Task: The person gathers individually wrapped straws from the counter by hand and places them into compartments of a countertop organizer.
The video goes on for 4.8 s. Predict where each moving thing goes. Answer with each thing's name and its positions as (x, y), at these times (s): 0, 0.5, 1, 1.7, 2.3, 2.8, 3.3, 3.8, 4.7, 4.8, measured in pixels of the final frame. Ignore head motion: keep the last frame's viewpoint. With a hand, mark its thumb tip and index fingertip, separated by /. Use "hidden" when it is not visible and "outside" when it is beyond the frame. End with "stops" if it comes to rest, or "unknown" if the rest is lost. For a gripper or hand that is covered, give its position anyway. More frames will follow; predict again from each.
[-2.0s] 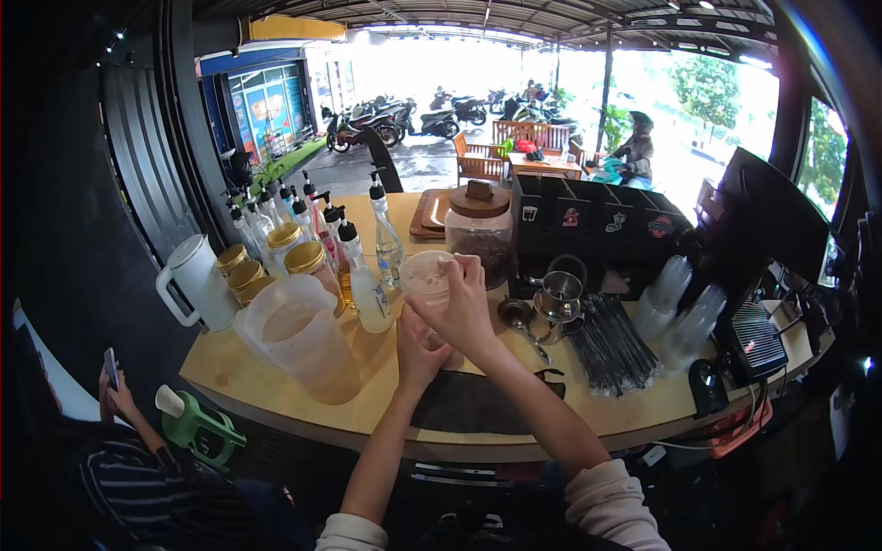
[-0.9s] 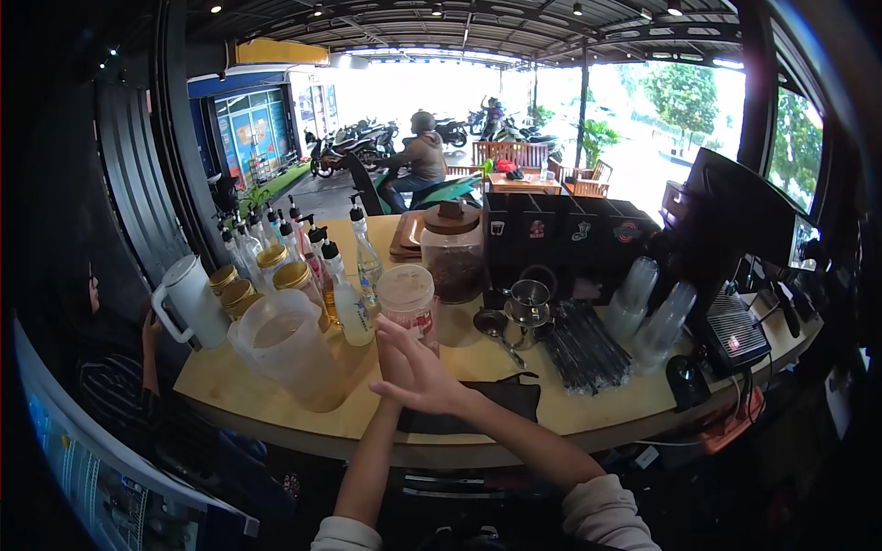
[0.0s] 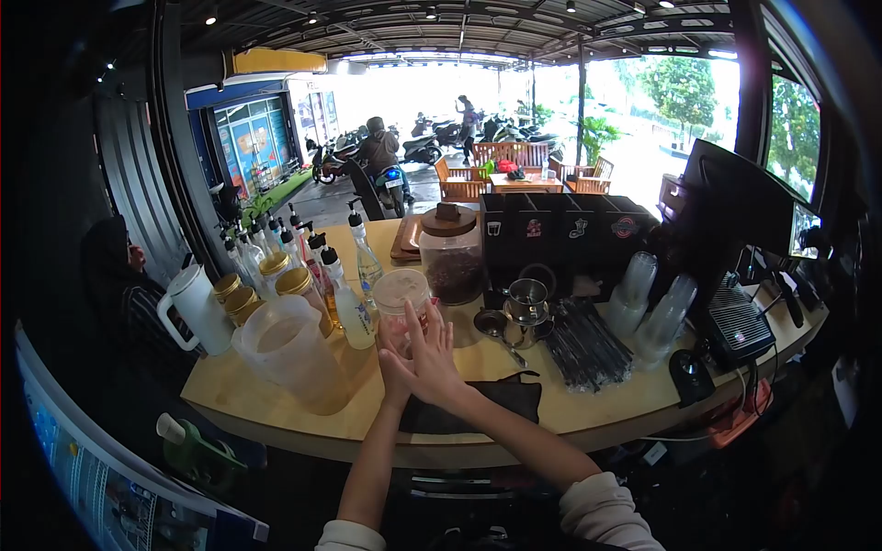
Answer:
clear plastic jar with lid and red label: (404, 306) (402, 304) (356, 314) (359, 324) stops
dark gray cloth: (475, 406) (475, 406) (475, 406) (472, 405) (423, 395) (417, 385) (420, 391) stops
left hand: (427, 344)/(387, 315) (428, 339)/(392, 311) (386, 344)/(335, 325) (457, 420)/(445, 391) (389, 390)/(374, 368) (420, 409)/(419, 387) (552, 399)/(541, 364) (633, 385)/(625, 350) (586, 343)/(575, 327) (585, 342)/(576, 328)
right hand: (387, 355)/(415, 303) (388, 350)/(414, 297) (477, 402)/(481, 357) (523, 414)/(534, 405) (449, 394)/(454, 374) (427, 418)/(425, 400) (581, 413)/(580, 403) (656, 367)/(673, 339) (663, 360)/(675, 338) (661, 363)/(672, 344)

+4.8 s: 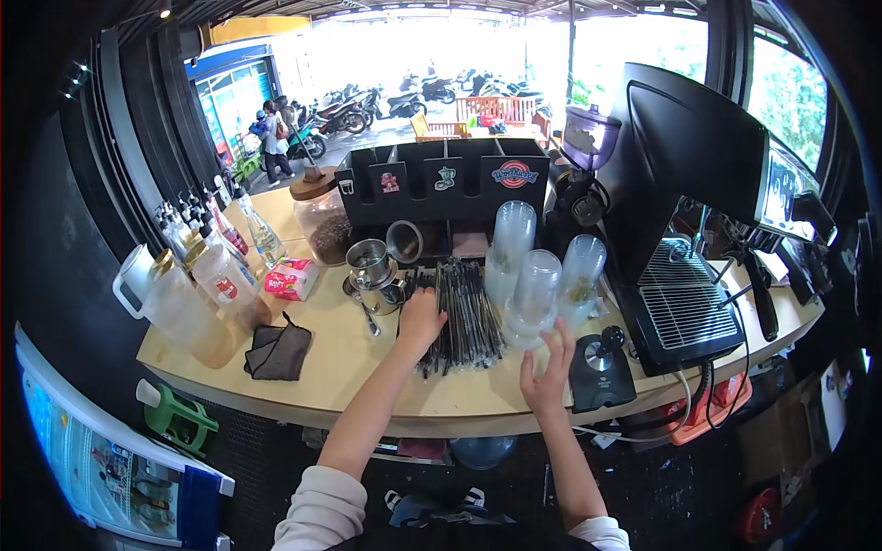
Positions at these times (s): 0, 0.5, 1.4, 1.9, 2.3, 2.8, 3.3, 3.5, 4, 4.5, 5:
bunch of wrapped black straws: hidden hidden (463, 298) (463, 293) (465, 288) (467, 280) (474, 280) (464, 267) (362, 302) (310, 317) (281, 308)
left hand: (443, 313)/(431, 297) (435, 301)/(423, 292) (445, 318)/(438, 294) (449, 332)/(442, 300) (448, 345)/(445, 329) (454, 349)/(445, 323) (445, 310)/(438, 292) (442, 288)/(436, 268) (393, 317)/(385, 313) (328, 323)/(323, 320) (298, 310)/(300, 313)
right hand: (530, 354)/(544, 332) (445, 335)/(447, 320) (455, 321)/(469, 295) (458, 327)/(484, 298) (464, 323)/(485, 289) (466, 311)/(480, 275) (458, 310)/(469, 288) (446, 308)/(454, 291) (352, 355)/(367, 305) (272, 311)/(270, 249) (281, 337)/(295, 277)

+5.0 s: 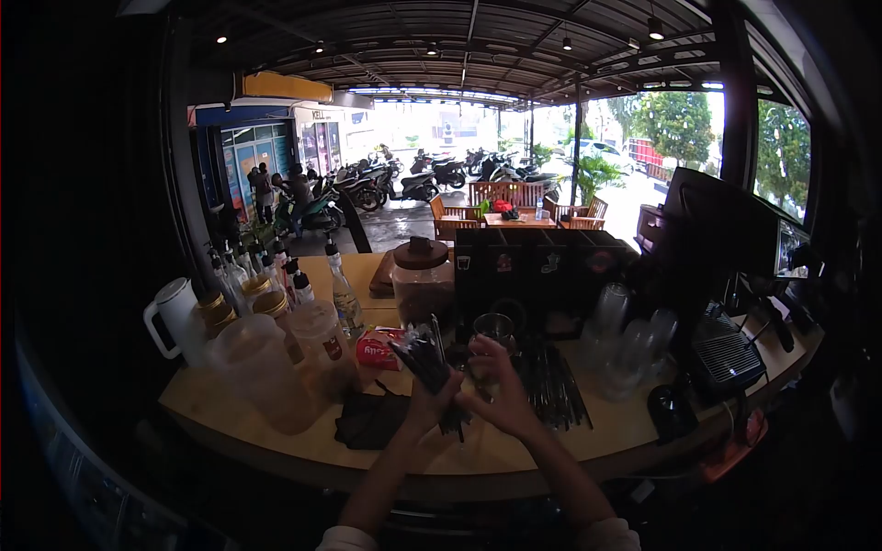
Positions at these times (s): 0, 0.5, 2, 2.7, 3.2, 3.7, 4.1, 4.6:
bunch of wrapped black straws: (433, 372) (436, 372) (423, 370) (406, 376) (406, 378) (390, 379) (424, 376) (438, 386)
left hand: (459, 374)/(453, 377) (466, 382)/(451, 385) (437, 399)/(441, 405) (425, 403)/(427, 399) (431, 409)/(429, 398) (416, 392)/(421, 393) (432, 401)/(443, 406) (454, 421)/(458, 419)
right hand: (460, 397)/(480, 339) (436, 435)/(436, 417) (435, 400)/(439, 384) (428, 395)/(426, 392) (429, 398)/(428, 394) (445, 381)/(446, 381) (456, 397)/(440, 379) (456, 373)/(448, 365)

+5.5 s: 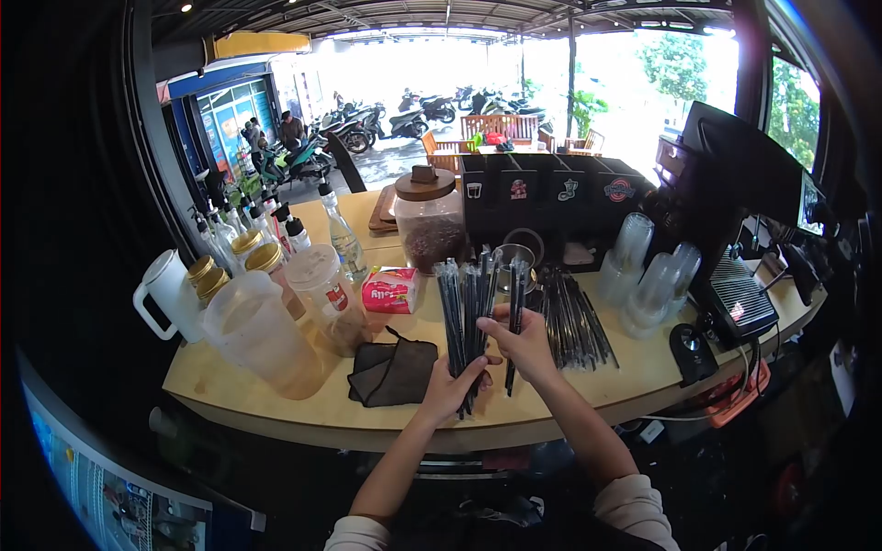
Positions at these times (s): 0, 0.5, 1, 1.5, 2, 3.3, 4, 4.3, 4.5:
bunch of wrapped black straws: (467, 326) (470, 326) (451, 323) (468, 321) (449, 324) (479, 313) (484, 316) stops
left hand: (482, 355)/(487, 350) (489, 355)/(493, 348) (475, 343)/(477, 339) (487, 345)/(488, 341) (473, 337)/(480, 331) (479, 347)/(478, 339) (479, 348)/(489, 343) (465, 338)/(475, 340) (470, 339)/(474, 340)
right hand: (484, 318)/(487, 314) (493, 319)/(503, 321) (547, 282)/(541, 292) (483, 310)/(490, 310) (520, 282)/(509, 297) (488, 297)/(491, 306) (474, 313)/(479, 308) stops

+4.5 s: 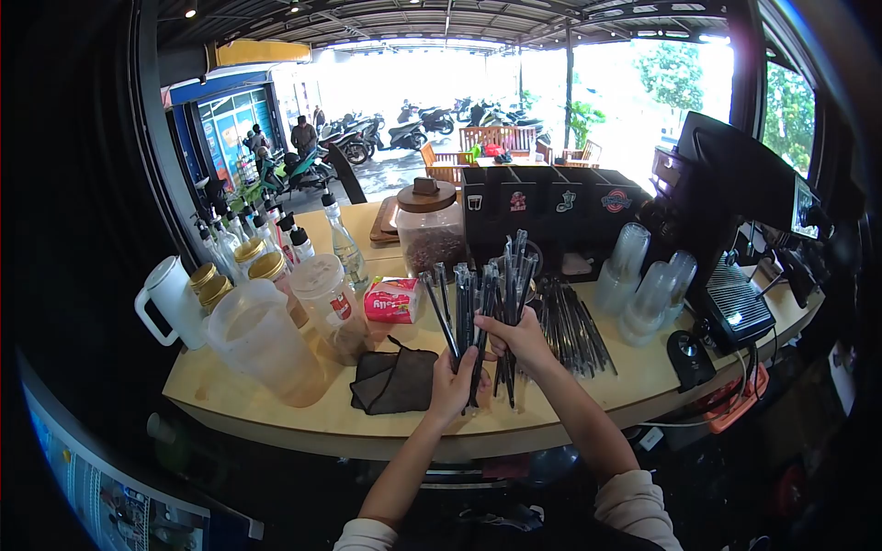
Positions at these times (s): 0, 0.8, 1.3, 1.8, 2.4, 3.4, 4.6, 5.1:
bunch of wrapped black straws: (491, 324) (522, 314) (508, 316) (513, 316) (501, 317) (519, 314) (459, 363) (505, 325)
left hand: (472, 347)/(476, 347) (471, 346)/(478, 342) (473, 346)/(486, 348) (470, 345)/(482, 345) (457, 347)/(473, 350) (464, 353)/(483, 352) (449, 329)/(467, 324) (478, 348)/(490, 350)
right hand: (479, 319)/(484, 319) (505, 295)/(504, 307) (481, 316)/(490, 313) (502, 297)/(501, 307) (471, 321)/(479, 322) (491, 310)/(495, 305) (474, 367)/(457, 348) (486, 316)/(485, 315)

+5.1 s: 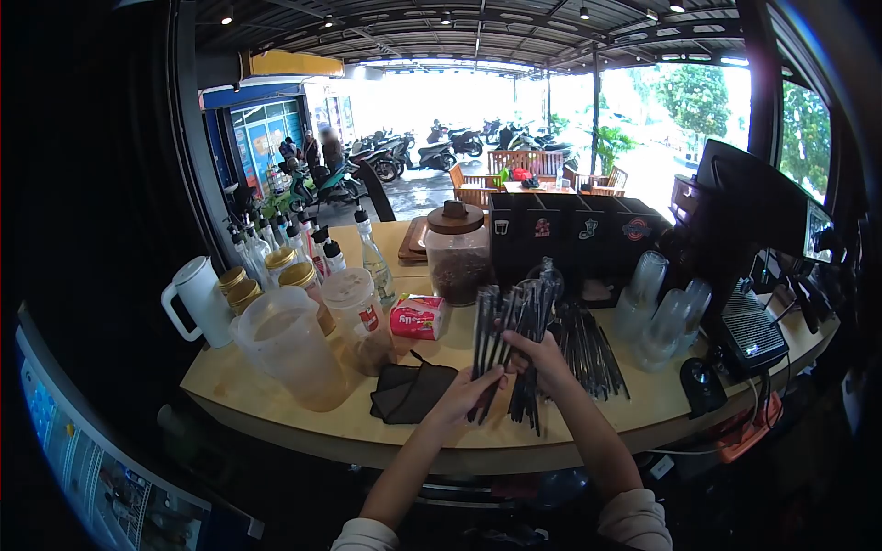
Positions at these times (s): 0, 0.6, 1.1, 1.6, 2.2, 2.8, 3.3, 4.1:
bunch of wrapped black straws: (524, 344) (544, 338) (541, 340) (539, 335) (534, 333) (508, 331) (498, 332) (518, 331)
left hand: (497, 364)/(508, 367) (478, 358)/(492, 359) (493, 365)/(507, 365) (462, 343)/(479, 344) (471, 329)/(482, 343) (520, 384)/(500, 335) (508, 371)/(500, 367) (535, 371)/(526, 344)
right hand: (506, 335)/(506, 334) (526, 324)/(527, 325) (511, 336)/(513, 329) (519, 337)/(518, 331) (504, 346)/(502, 333) (485, 325)/(495, 329) (481, 308)/(501, 276) (493, 313)/(501, 311)

